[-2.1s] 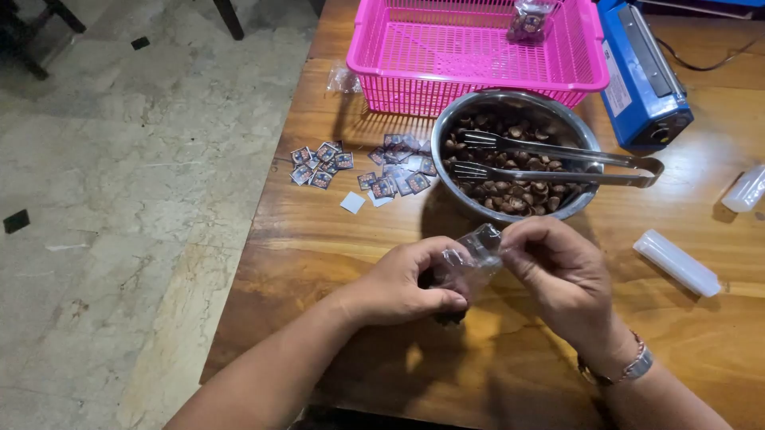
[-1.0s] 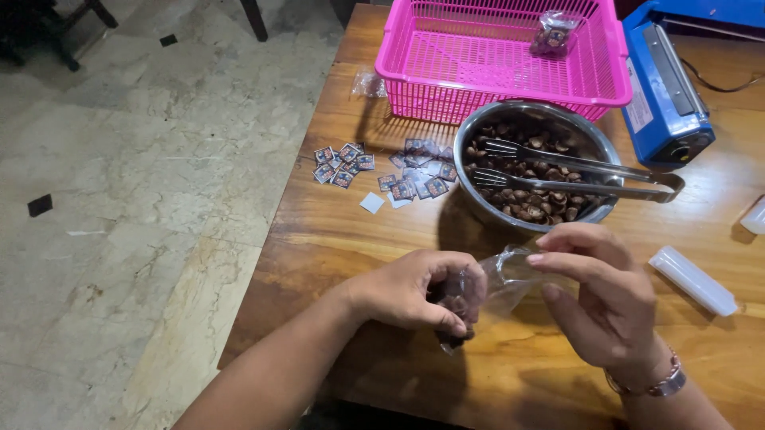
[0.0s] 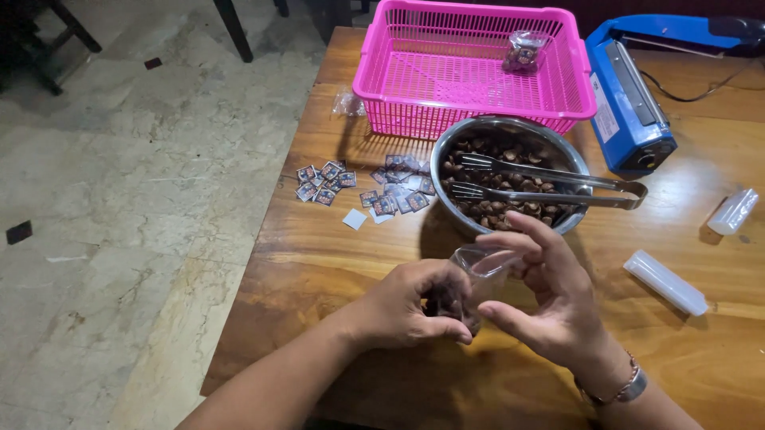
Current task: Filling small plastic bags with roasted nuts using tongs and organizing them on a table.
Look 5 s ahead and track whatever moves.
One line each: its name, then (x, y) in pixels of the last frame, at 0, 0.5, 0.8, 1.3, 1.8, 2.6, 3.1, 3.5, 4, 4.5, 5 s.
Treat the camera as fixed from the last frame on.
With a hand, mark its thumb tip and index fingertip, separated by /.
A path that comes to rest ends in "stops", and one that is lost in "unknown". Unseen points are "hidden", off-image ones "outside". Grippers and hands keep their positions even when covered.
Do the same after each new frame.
clear plastic bag of roasted nuts: (460, 296) (471, 291) (472, 291) (465, 284) (462, 314) (440, 292) (438, 304) (431, 302) (455, 326) (457, 319) (461, 296)
left hand: (473, 338)/(466, 304) (464, 303)/(467, 301) (472, 312)/(469, 293) (457, 278)/(464, 283) (459, 302)/(460, 311) (437, 273)/(441, 286) (444, 276)/(445, 295) (438, 272)/(440, 294) (461, 303)/(456, 326) (473, 295)/(468, 291) (464, 258)/(464, 254)
right hand: (482, 310)/(512, 217) (498, 277)/(508, 226) (497, 272)/(501, 229) (480, 280)/(492, 232) (540, 247)/(543, 228) (545, 251)/(537, 250) (508, 288)/(505, 281) (539, 275)/(514, 271) (494, 283)/(498, 235) (493, 282)/(501, 243) (502, 261)/(505, 252)

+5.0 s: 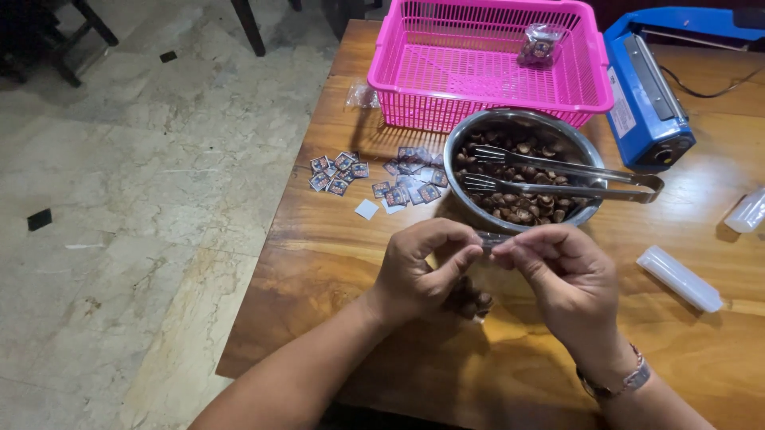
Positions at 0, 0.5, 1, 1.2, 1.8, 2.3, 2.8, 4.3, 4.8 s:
clear plastic bag of roasted nuts: (472, 287) (470, 316) (475, 332) (475, 331) (477, 327) (483, 327) stops
left hand: (476, 249)/(476, 245) (453, 371)/(448, 382) (429, 402)/(438, 401) (438, 405)/(445, 402) (452, 397)/(445, 402) (476, 386)/(454, 384) (477, 391)/(461, 387) (479, 398)/(459, 420) (467, 387)/(462, 402)
right hand: (514, 253)/(517, 244) (492, 398)/(467, 388) (491, 420)/(475, 411) (488, 416)/(477, 413) (494, 413)/(478, 402) outside/(496, 416) (501, 401)/(481, 391) (483, 413)/(482, 403) (482, 398)/(477, 393)

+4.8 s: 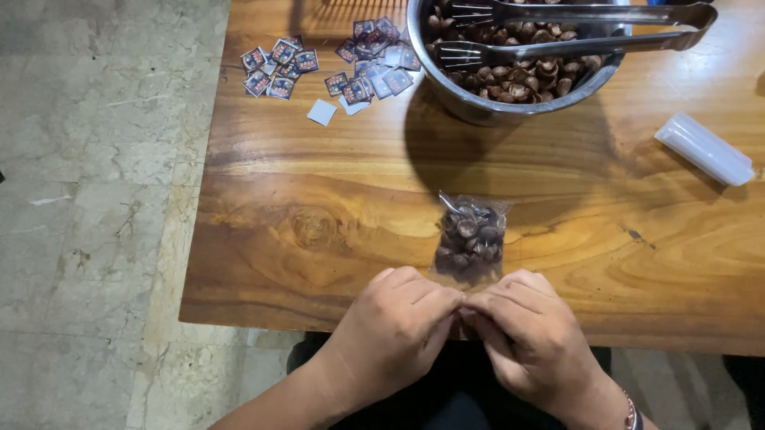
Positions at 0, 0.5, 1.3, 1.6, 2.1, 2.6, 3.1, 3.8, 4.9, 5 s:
clear plastic bag of roasted nuts: (470, 241) (472, 242) (466, 239) (464, 240) (458, 243) (458, 244) (454, 236) (463, 229) (464, 237) (462, 237)
left hand: (450, 305)/(445, 321) (450, 311)/(447, 310) (447, 294)/(433, 307) (453, 298)/(438, 308) (441, 287)/(432, 301) (425, 283)/(425, 303) (450, 268)/(430, 288) (450, 230)/(443, 238) (454, 225)/(452, 222) (453, 222)/(455, 223)
right hand: (469, 313)/(463, 307) (466, 319)/(465, 307) (473, 301)/(461, 300) (475, 293)/(465, 298) (459, 300)/(464, 295) (474, 284)/(468, 295) (478, 274)/(474, 269) (479, 253)/(476, 233) (464, 222)/(460, 225) (464, 225)/(461, 227)

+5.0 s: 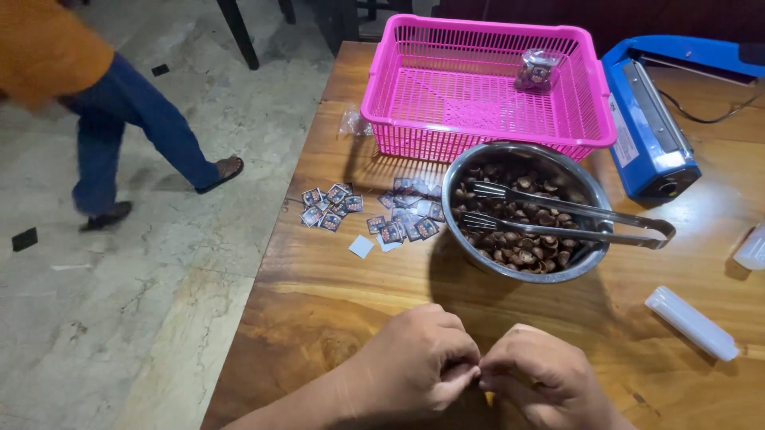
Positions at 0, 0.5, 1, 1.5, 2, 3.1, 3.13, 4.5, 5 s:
clear plastic bag of roasted nuts: (482, 387) (470, 395) (473, 392) (474, 404) (471, 393) (474, 383) (471, 383) (477, 370) (477, 366)
left hand: (473, 370)/(474, 370) (469, 366)/(474, 373) (478, 366)/(483, 366) (464, 381)/(469, 365) (466, 369)/(466, 354) (466, 349)/(468, 338) (466, 348)/(469, 337) (464, 334)/(472, 330) (467, 333)/(469, 333)
right hand: (485, 377)/(481, 377) (492, 382)/(486, 384) (496, 380)/(491, 381) (503, 383)/(509, 395) (502, 377)/(508, 389) (507, 360)/(495, 368) (506, 363)/(494, 368) (501, 349)/(494, 353) (505, 340)/(509, 357)

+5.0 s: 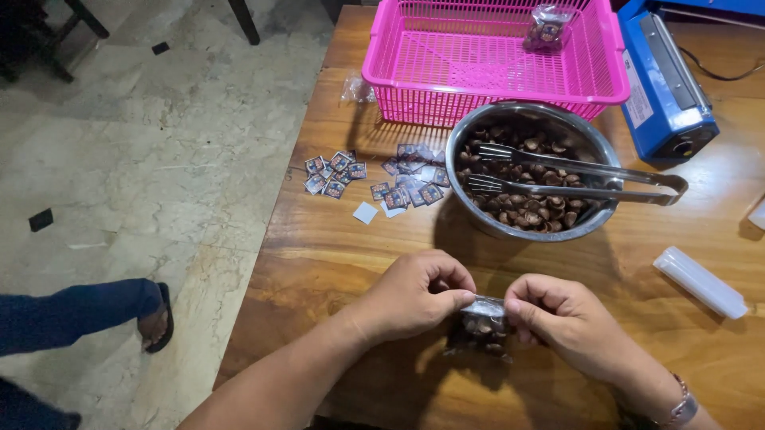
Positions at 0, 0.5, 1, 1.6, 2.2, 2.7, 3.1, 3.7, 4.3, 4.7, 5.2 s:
small square printed sticker: (397, 198) (397, 198) (397, 198) (392, 190) (504, 276) (517, 285) (511, 290) (510, 287) (500, 286) (500, 288) (506, 281)
left hand: (470, 297)/(472, 296) (463, 286)/(452, 293) (395, 207)/(390, 180) (395, 198)/(390, 181) (507, 293)/(496, 264) (508, 303)/(511, 291) (508, 307)/(504, 297) (505, 300)/(507, 288) (497, 295)/(508, 283) (495, 295)/(511, 287) (498, 290)/(506, 279)
right hand: (508, 303)/(511, 320) (504, 302)/(507, 316) (503, 299)/(501, 282) (500, 305)/(499, 283) (512, 294)/(515, 282) (512, 303)/(521, 300) (510, 306)/(513, 300) (513, 299)/(510, 280) (509, 293)/(507, 278) (508, 297)/(510, 283) (514, 292)/(513, 287)

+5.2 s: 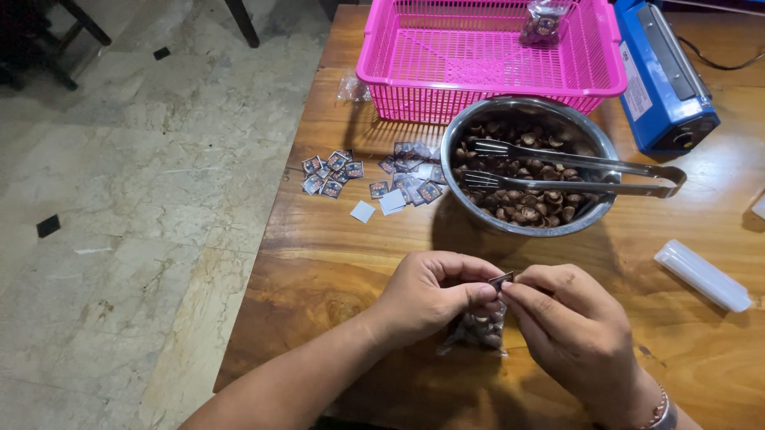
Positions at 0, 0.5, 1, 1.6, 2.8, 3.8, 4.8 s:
right hand: (510, 292)/(509, 287) (491, 298)/(498, 291) (500, 299)/(498, 294) (492, 300)/(497, 298) (501, 304)/(497, 299) (506, 302)/(502, 300) (513, 298)/(519, 272)

